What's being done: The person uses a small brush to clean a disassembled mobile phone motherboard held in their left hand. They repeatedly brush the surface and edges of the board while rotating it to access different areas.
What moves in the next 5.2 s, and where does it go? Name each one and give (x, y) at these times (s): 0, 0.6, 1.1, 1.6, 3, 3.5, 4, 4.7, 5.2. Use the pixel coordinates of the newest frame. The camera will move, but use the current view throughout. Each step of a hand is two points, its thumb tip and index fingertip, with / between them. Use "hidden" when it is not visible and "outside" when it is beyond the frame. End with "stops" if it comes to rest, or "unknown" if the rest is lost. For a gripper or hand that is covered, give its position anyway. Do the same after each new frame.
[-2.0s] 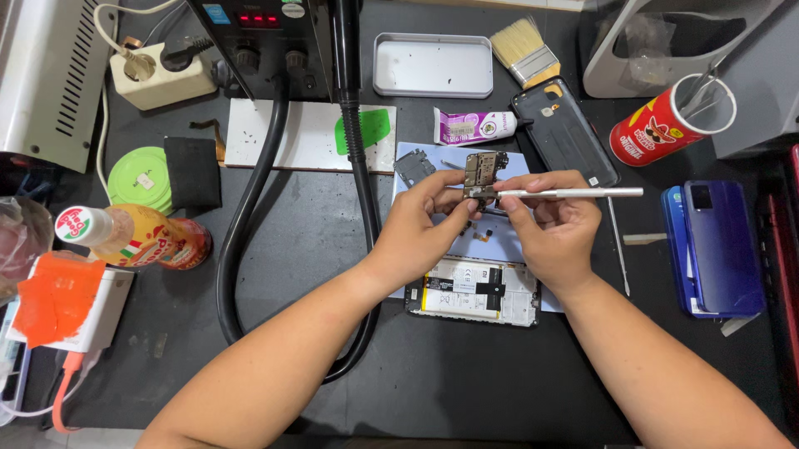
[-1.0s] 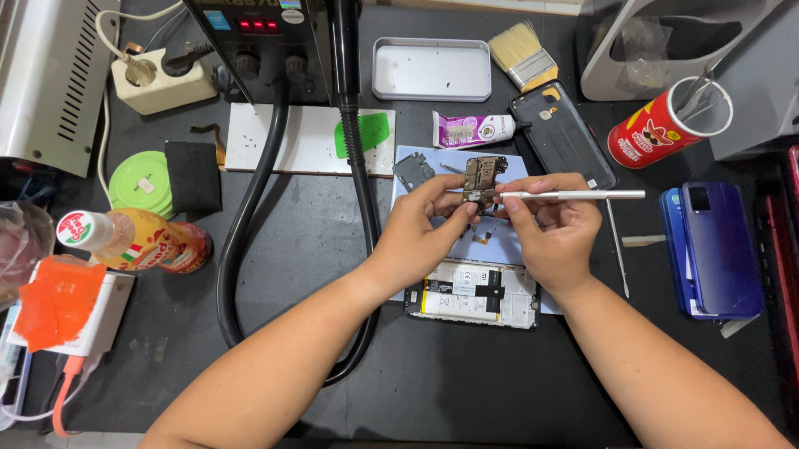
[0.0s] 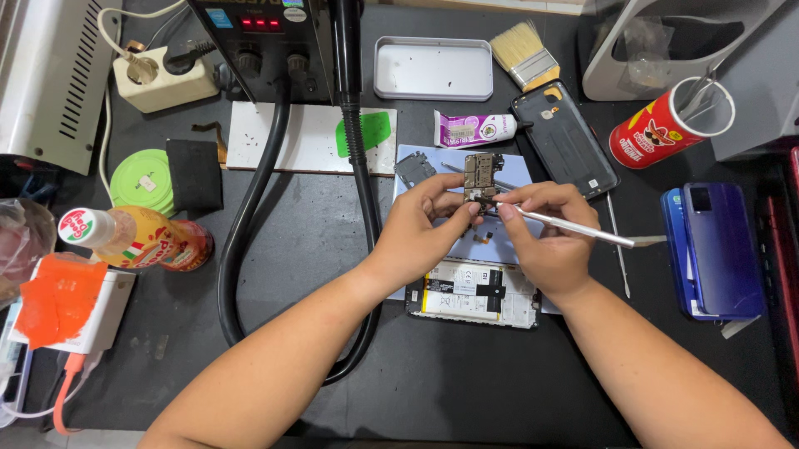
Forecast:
silver precision craft knife: (559, 222) (557, 222) (568, 222) (563, 222) (566, 221) (567, 217) (577, 196) (573, 204) (565, 219)
right hand: (504, 208)/(526, 203) (504, 206)/(526, 201) (514, 204)/(535, 200) (506, 208)/(529, 199) (508, 204)/(528, 199) (510, 200)/(530, 194) (537, 183)/(548, 190) (527, 193)/(544, 186) (519, 195)/(537, 189)

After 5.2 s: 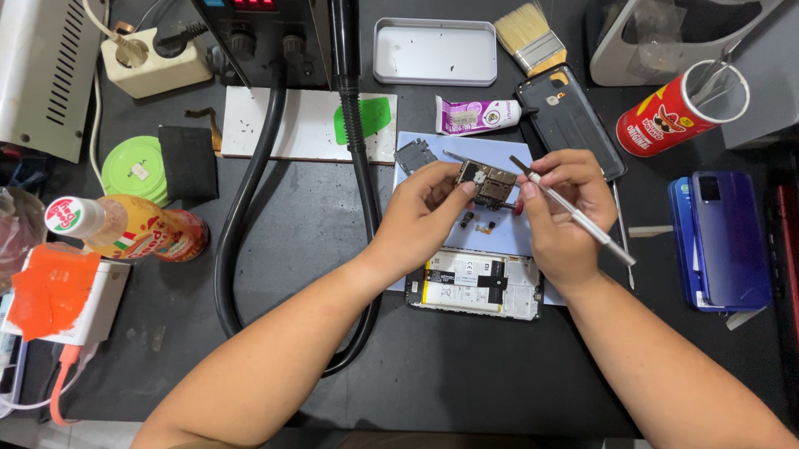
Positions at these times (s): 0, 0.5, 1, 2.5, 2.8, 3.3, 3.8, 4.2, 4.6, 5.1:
silver precision craft knife: (573, 211) (565, 212) (559, 216) (557, 222) (555, 224) (556, 222) (562, 222) (568, 218) (569, 217) (544, 222)
right hand: (526, 185)/(545, 179) (515, 193)/(529, 185) (509, 198)/(523, 191) (506, 199)/(519, 194) (503, 204)/(515, 200) (503, 200)/(517, 197) (512, 197)/(527, 190) (520, 189)/(532, 188) (518, 191)/(530, 189) (498, 198)/(515, 194)

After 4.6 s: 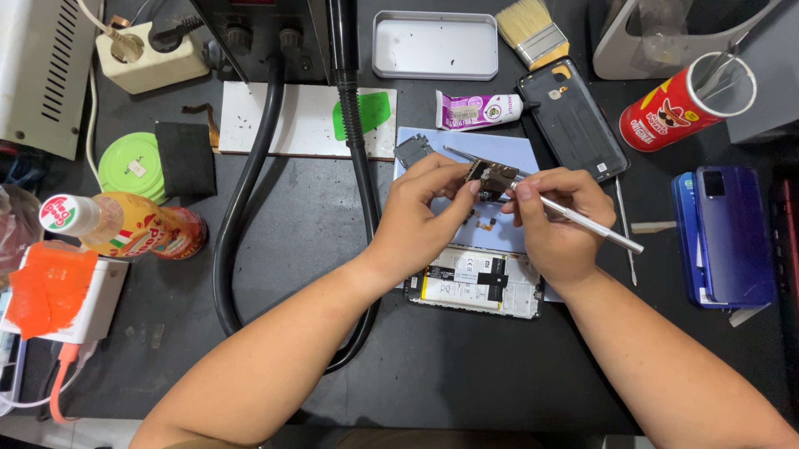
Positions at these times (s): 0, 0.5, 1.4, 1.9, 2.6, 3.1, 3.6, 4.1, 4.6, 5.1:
silver precision craft knife: (572, 215) (546, 220) (551, 221) (551, 224) (553, 227) (547, 226) (550, 226) (563, 216) (546, 224) (546, 225)
right hand: (520, 187)/(532, 186) (500, 195)/(517, 190) (503, 196)/(520, 191) (503, 197)/(521, 194) (508, 197)/(524, 196) (502, 198)/(519, 197) (505, 198)/(523, 200) (514, 192)/(528, 188) (498, 199)/(514, 197) (501, 197)/(518, 199)

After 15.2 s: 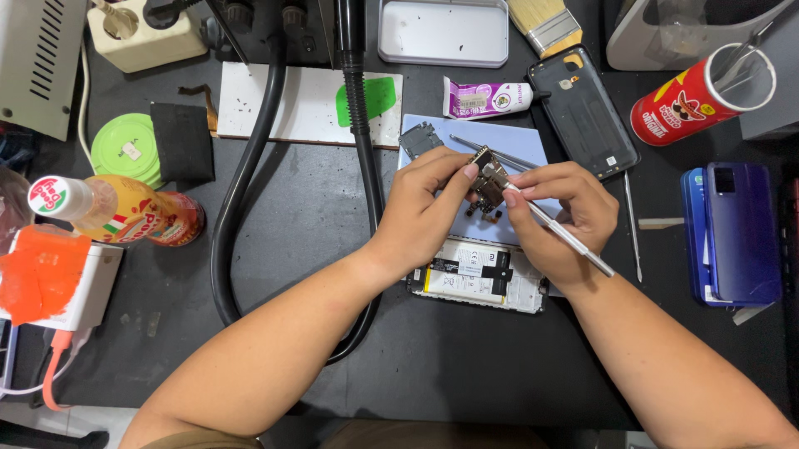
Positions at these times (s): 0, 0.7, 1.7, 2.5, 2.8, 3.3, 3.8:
left hand: (472, 170)/(484, 170) (473, 171)/(484, 169) (468, 168)/(481, 168) (485, 182)/(495, 162) (484, 183)/(495, 162) (477, 176)/(490, 164) (468, 165)/(479, 159)
right hand: (507, 191)/(526, 193) (504, 192)/(523, 195) (526, 187)/(546, 184) (509, 191)/(526, 191) (506, 190)/(523, 190) (511, 195)/(527, 193) (505, 196)/(522, 197)

